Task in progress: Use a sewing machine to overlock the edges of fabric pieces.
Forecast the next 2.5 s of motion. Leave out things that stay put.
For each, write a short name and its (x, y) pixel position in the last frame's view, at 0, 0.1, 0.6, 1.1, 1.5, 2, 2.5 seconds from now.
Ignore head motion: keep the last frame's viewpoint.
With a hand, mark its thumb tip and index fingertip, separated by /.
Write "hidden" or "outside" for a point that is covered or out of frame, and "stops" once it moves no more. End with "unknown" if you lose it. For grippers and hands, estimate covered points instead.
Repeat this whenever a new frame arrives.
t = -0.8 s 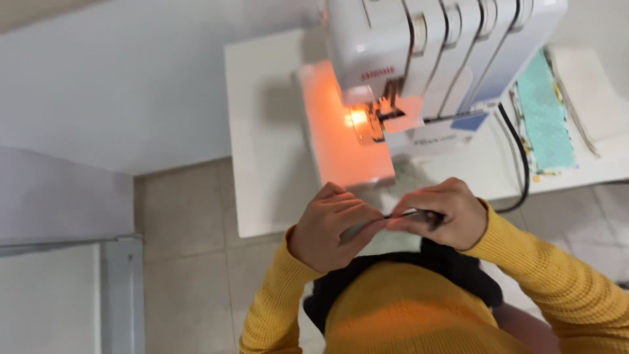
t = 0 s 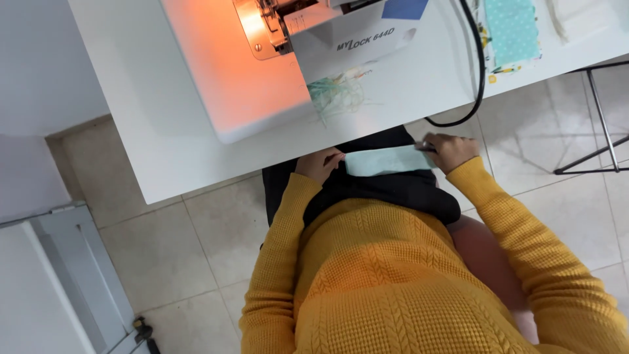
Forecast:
pale mint fabric strip: (389, 160) (384, 158) (390, 153) (373, 159) (369, 163) (468, 157) outside
black thread snips: (426, 148) (412, 140) (347, 156) (366, 144) (378, 145) (499, 147) outside
left hand: (342, 157)/(341, 158) (340, 155)/(338, 155) (332, 159)/(328, 159) (356, 168)/(347, 170) (335, 130)/(347, 83) (464, 149)/(457, 142) outside
right hand: (420, 148)/(429, 146) (404, 146)/(420, 136) (349, 160)/(362, 155) (365, 152)/(373, 131) (373, 156)/(377, 140) (478, 160)/(475, 149) outside

